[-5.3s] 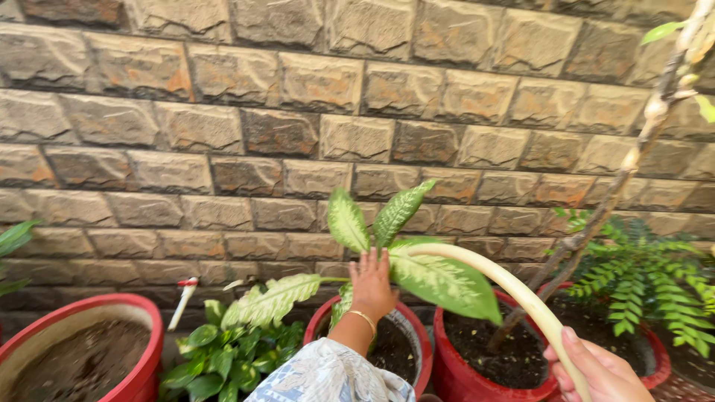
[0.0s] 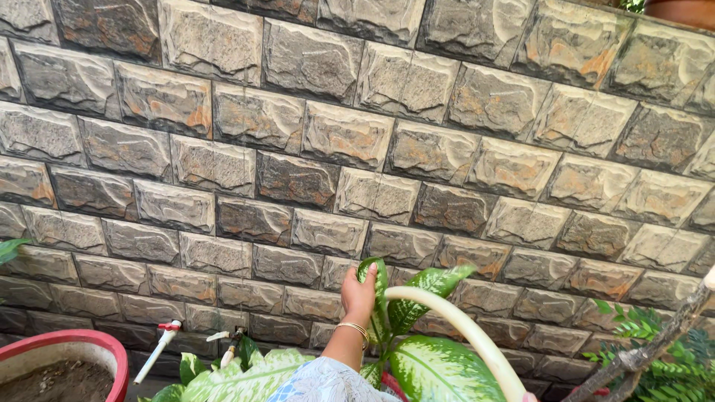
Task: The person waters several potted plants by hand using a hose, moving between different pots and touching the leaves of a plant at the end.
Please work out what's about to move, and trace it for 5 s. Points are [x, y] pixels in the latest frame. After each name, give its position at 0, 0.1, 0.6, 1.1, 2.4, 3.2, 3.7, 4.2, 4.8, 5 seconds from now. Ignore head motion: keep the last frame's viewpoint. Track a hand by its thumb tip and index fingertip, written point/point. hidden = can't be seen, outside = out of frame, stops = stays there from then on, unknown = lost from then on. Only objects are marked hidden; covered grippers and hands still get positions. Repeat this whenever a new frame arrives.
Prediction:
cream garden hose: [471, 331] [476, 319] [494, 334] [513, 334] [430, 390] outside outside outside outside outside
left hand: [375, 265]/[366, 274] [382, 274]/[370, 277] [397, 285]/[391, 275] [397, 283]/[391, 288] [328, 367]/[328, 352] [353, 385]/[344, 362] [391, 360]/[376, 343] [401, 349]/[387, 330] outside outside
right hand: [524, 363]/[518, 387] [527, 369]/[520, 392] [550, 390]/outside [560, 382]/outside outside outside outside outside outside outside

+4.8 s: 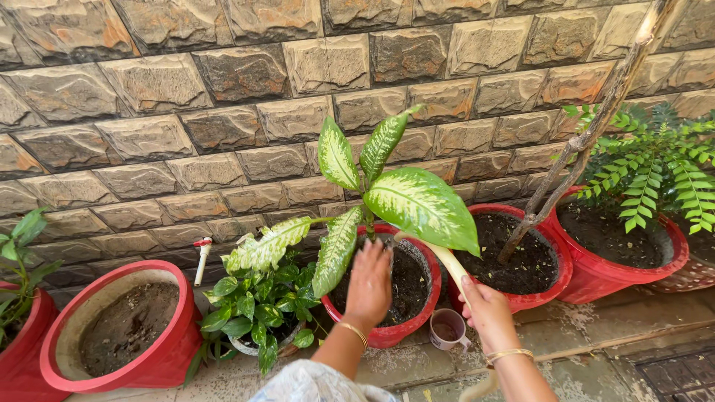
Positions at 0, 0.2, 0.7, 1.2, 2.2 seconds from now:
cream garden hose: [452, 265] [453, 267] [464, 292] [440, 257] [411, 241]
left hand: [384, 269]/[387, 249] [383, 312]/[384, 294] [383, 342]/[381, 323] [364, 324]/[349, 298] [339, 306]/[328, 287]
right hand: [466, 279]/[460, 299] [469, 284]/[463, 304] [478, 304]/[476, 326] [451, 270]/[442, 285] [424, 257]/[415, 273]

